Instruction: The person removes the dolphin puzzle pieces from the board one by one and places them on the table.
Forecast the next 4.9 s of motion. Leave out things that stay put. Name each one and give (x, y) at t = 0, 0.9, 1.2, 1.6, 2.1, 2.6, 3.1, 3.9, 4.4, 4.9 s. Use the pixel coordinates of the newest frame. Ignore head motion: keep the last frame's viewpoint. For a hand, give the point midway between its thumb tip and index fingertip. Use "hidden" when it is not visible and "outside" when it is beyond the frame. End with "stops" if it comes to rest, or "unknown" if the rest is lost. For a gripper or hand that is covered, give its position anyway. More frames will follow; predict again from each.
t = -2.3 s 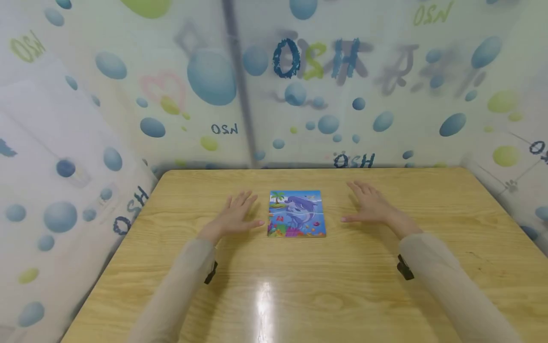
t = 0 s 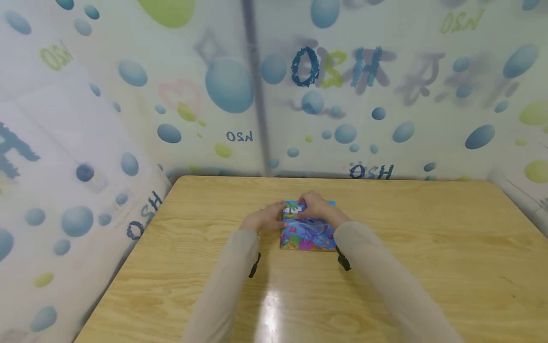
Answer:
palm tree puzzle piece: (292, 208) (292, 208) (292, 207) (293, 207) (294, 206) (303, 204) (317, 204) (345, 204) (352, 207) (352, 208)
right hand: (292, 210) (292, 211) (290, 210) (292, 206) (292, 203) (301, 200) (315, 201) (341, 201) (348, 203) (352, 204)

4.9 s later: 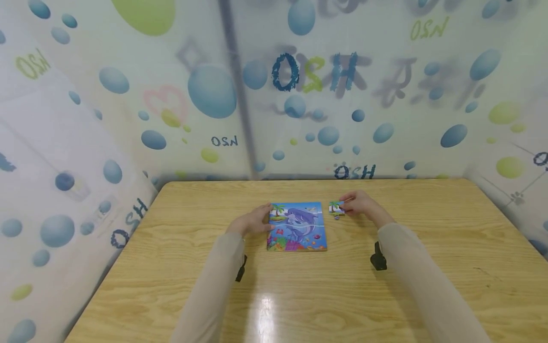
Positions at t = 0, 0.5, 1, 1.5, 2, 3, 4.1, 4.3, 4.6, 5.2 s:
right hand: (336, 204) (337, 203) (338, 202) (331, 201) (316, 201) (298, 204) (294, 212) stops

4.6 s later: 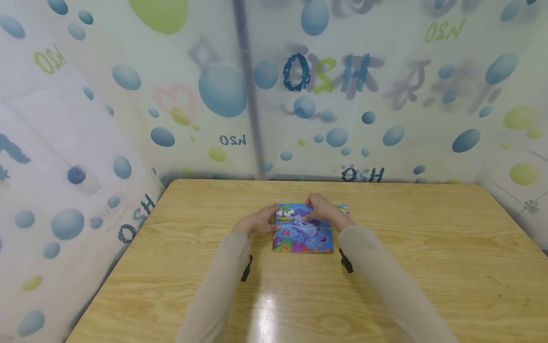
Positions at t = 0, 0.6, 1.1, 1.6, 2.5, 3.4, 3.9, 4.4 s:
dolphin head puzzle piece: (302, 211) (302, 211) (302, 210) (302, 210) (306, 207) (322, 204) (332, 205) (342, 205)
right hand: (300, 213) (299, 212) (299, 212) (299, 209) (306, 205) (321, 200) (332, 201) (343, 202)

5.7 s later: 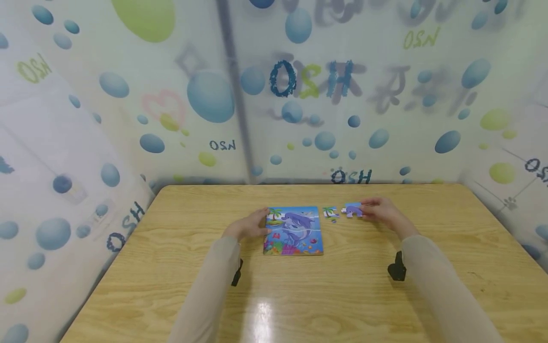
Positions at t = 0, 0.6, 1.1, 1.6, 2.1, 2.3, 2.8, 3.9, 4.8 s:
right hand: (356, 206) (360, 207) (363, 204) (363, 202) (351, 201) (344, 200) (327, 199) (307, 206) (305, 208)

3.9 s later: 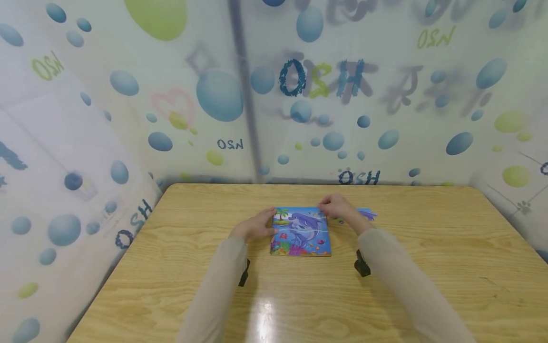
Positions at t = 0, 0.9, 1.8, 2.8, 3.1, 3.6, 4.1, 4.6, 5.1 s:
dolphin back and sky puzzle piece: (319, 214) (319, 214) (318, 214) (318, 212) (321, 212) (332, 212) (343, 212) (352, 212) (369, 211)
right hand: (314, 206) (312, 208) (312, 209) (316, 207) (320, 206) (331, 206) (343, 207) (353, 205) (368, 204)

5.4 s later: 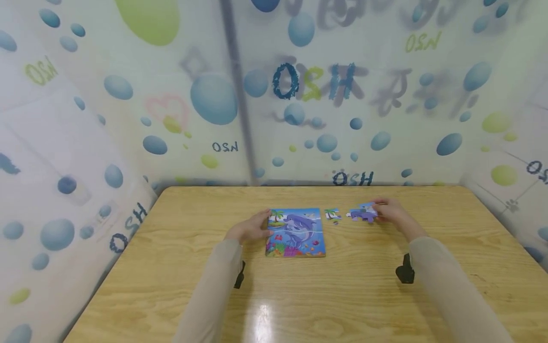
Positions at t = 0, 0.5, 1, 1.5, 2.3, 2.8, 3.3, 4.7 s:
dolphin back and sky puzzle piece: (368, 212) (378, 212) (383, 214) (381, 215) stops
right hand: (368, 204) (375, 205) (385, 207) (386, 207) (369, 201) (355, 197) (340, 197) (292, 210)

